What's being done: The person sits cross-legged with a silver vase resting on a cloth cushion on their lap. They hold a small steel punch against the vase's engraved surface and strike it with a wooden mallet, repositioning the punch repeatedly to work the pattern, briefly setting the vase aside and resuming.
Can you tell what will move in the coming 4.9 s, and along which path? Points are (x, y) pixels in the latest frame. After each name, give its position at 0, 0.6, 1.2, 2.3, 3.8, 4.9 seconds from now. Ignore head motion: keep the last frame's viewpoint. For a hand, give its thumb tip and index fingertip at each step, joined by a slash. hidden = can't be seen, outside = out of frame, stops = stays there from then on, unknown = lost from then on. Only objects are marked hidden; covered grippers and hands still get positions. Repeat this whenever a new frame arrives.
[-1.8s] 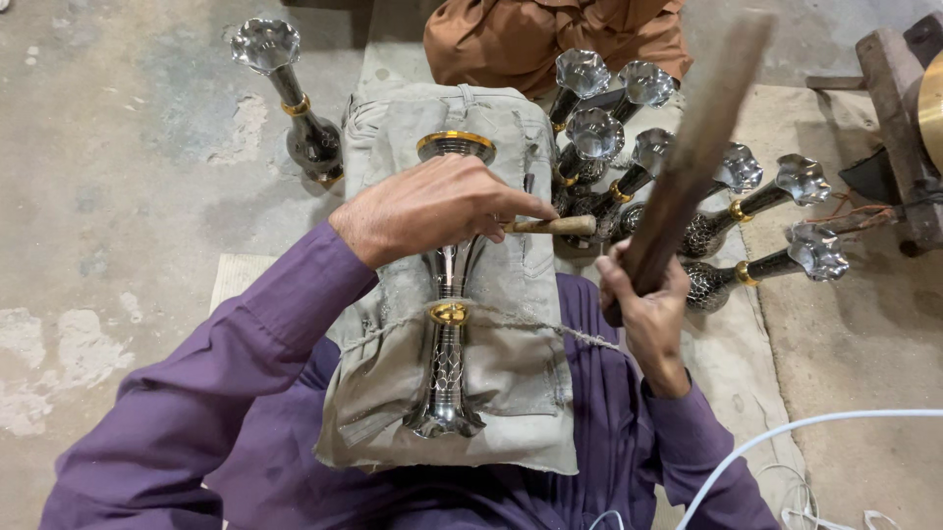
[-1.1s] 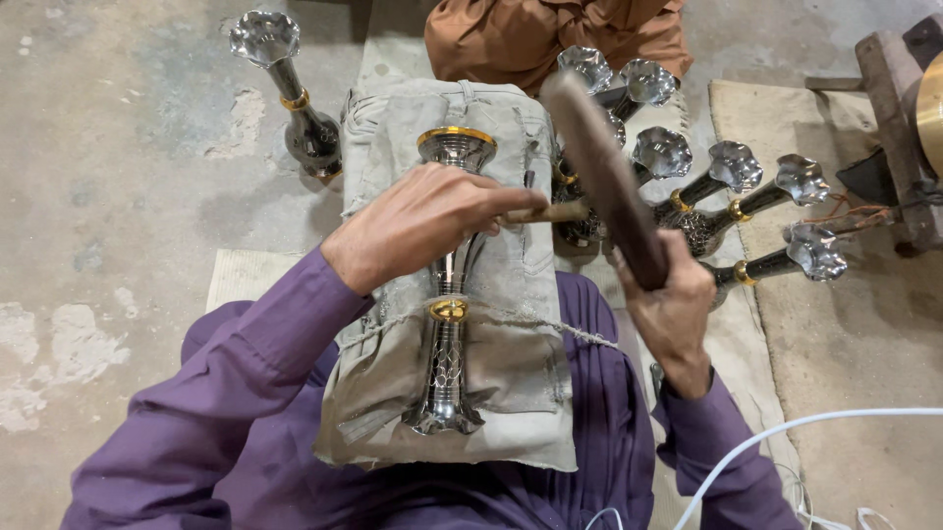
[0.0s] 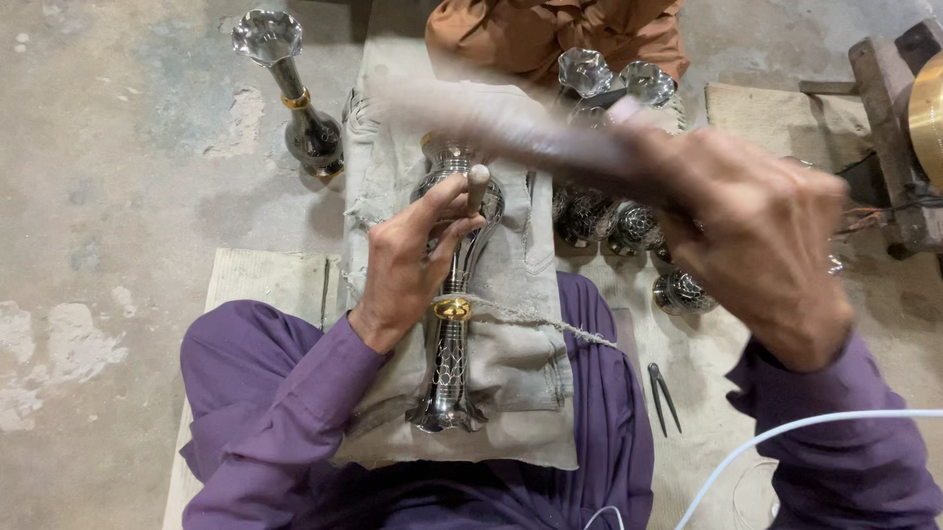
wooden mallet stick: (560, 147) (586, 162) (526, 149) (586, 166) (575, 219) (608, 130)
small steel punch: (476, 193) (458, 197) (456, 206) (505, 195) (540, 190) (502, 173)
left hand: (471, 221)/(464, 172) (470, 219)/(448, 174) (473, 222)/(454, 187) (492, 226)/(500, 175) (504, 215)/(548, 168) (487, 211)/(496, 150)
right hand: (657, 189)/(634, 128) (655, 205)/(632, 147) (667, 163)/(630, 118) (671, 195)/(676, 140) (617, 275)/(615, 212) (672, 178)/(694, 128)

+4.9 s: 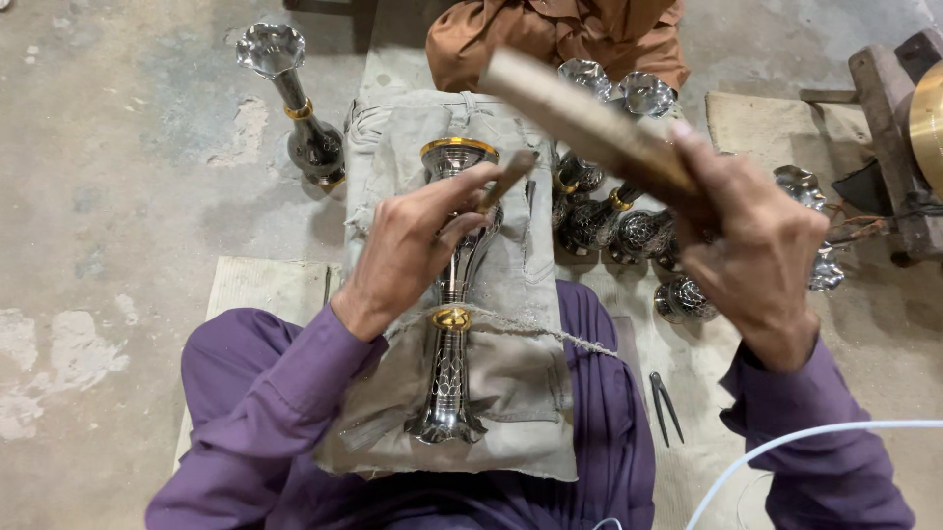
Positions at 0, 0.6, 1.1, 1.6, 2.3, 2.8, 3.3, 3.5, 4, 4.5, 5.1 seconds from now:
wooden mallet stick: (607, 140) (535, 132) (529, 170) (593, 173) (537, 113) (606, 86) (648, 119) (700, 111) (653, 155) (674, 180) (717, 226)
small steel punch: (502, 183) (459, 193) (453, 217) (456, 207) (461, 192) (495, 183) (509, 191) (512, 196) (488, 187) (534, 191) (547, 222)
left hand: (487, 220)/(496, 159) (469, 221)/(451, 172) (468, 227)/(446, 197) (466, 220)/(439, 189) (475, 217)/(455, 177) (489, 218)/(484, 163) (493, 226)/(502, 169) (494, 230)/(511, 174) (486, 211)/(498, 167) (499, 226)/(541, 172) (501, 224)/(550, 204)
right hand: (671, 187)/(693, 138) (661, 153)/(631, 81) (659, 187)/(628, 115) (678, 154)/(647, 99) (656, 150)/(627, 83) (669, 164)/(660, 106) (667, 189)/(662, 147) (663, 196)/(676, 168) (650, 247)/(658, 201) (582, 272)/(595, 258) (616, 277)/(627, 278)

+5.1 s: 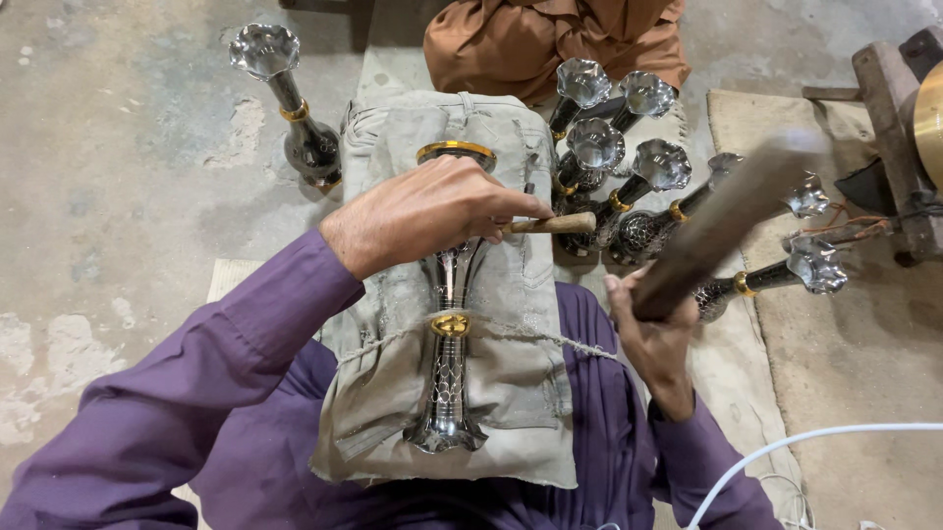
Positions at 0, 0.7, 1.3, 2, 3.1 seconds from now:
wooden mallet stick: (718, 228) (613, 249) (634, 237) (657, 277) (675, 220)
small steel punch: (545, 225) (541, 246) (548, 208) (545, 250) (537, 206)
left hand: (499, 227)/(549, 207) (498, 238)/(552, 230) (505, 222)/(552, 196) (502, 233)/(554, 226) (485, 211)/(537, 185)
right hand: (616, 279)/(627, 280) (610, 289)/(625, 281) (595, 290)/(620, 279) (614, 304)/(635, 290) (671, 255)/(704, 216)

